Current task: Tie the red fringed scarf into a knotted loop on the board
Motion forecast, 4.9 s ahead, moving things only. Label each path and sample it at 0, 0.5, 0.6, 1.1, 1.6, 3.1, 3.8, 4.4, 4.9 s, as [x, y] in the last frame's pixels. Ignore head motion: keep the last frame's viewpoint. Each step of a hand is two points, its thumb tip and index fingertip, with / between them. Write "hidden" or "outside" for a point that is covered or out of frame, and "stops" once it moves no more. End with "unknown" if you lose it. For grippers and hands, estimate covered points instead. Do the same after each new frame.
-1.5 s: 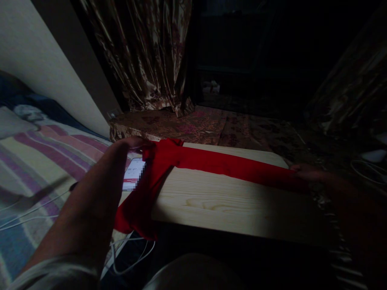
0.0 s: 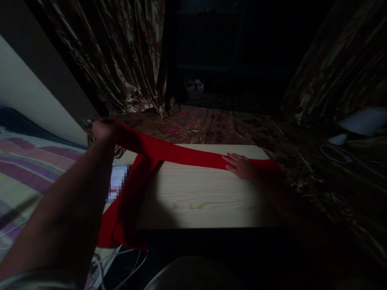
red fringed scarf: [193, 158] [208, 158] [205, 158] [203, 158] [198, 155] [209, 150] [206, 162] [201, 165] [205, 159]
left hand: [121, 128]/[113, 124] [190, 160]/[192, 154] [209, 189]/[212, 177] [194, 163]/[188, 153] [195, 163]/[189, 156] [199, 166]/[193, 156] [196, 168]/[195, 159] [183, 165]/[183, 162] [195, 165]/[194, 153]
right hand: [226, 167]/[221, 157] [222, 163]/[219, 154] [222, 163]/[219, 154] [217, 166]/[217, 155] [213, 161]/[213, 158] unknown

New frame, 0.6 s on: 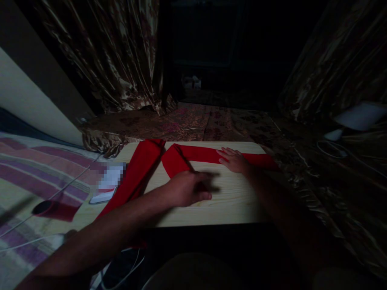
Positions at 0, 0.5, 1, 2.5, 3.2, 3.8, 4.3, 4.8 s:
red fringed scarf: [203, 155] [200, 154] [195, 152] [206, 147] [204, 159] [199, 161] [203, 156] [201, 154]
left hand: [206, 186]/[209, 174] [191, 159]/[185, 150] [192, 160]/[187, 152] [197, 163]/[191, 153] [193, 165]/[193, 156] [180, 162]/[181, 160] [193, 162]/[191, 150] [193, 165]/[191, 154]
right hand: [219, 159]/[217, 150] [215, 162]/[215, 151] [210, 157]/[211, 154] unknown

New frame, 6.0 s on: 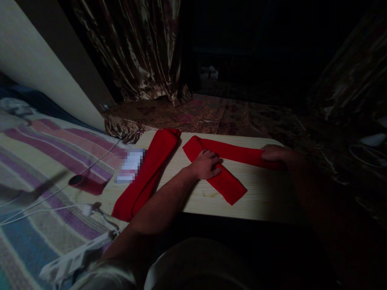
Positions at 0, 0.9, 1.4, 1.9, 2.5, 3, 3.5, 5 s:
red fringed scarf: [221, 151] [221, 154] [218, 153] [210, 156] [209, 156] [208, 156] [211, 157] [221, 153]
left hand: [221, 169]/[222, 161] [197, 147]/[190, 142] [198, 137]/[206, 153] [200, 142]/[199, 139] [195, 143]/[192, 142] [195, 143]/[193, 141] unknown

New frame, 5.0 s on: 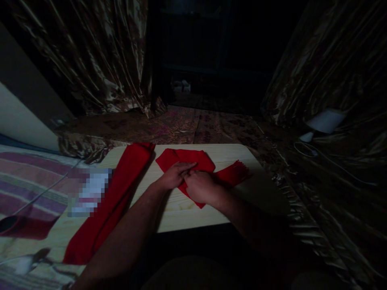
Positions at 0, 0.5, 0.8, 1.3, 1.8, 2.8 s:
red fringed scarf: [195, 162] [196, 170] [193, 180] [190, 184] [184, 185] [191, 178]
left hand: [188, 172]/[197, 165] [187, 178]/[197, 172] [187, 174]/[196, 172] [187, 175]/[196, 174] [188, 171]/[196, 164] [188, 168]/[189, 162]

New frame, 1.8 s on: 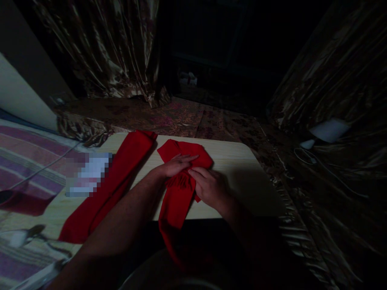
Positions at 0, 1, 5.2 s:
red fringed scarf: [184, 177] [192, 171] [207, 152]
left hand: [190, 164]/[198, 158] [189, 161]/[191, 156] [184, 170]/[189, 172]
right hand: [196, 180]/[187, 173] [208, 165]/[199, 157] unknown

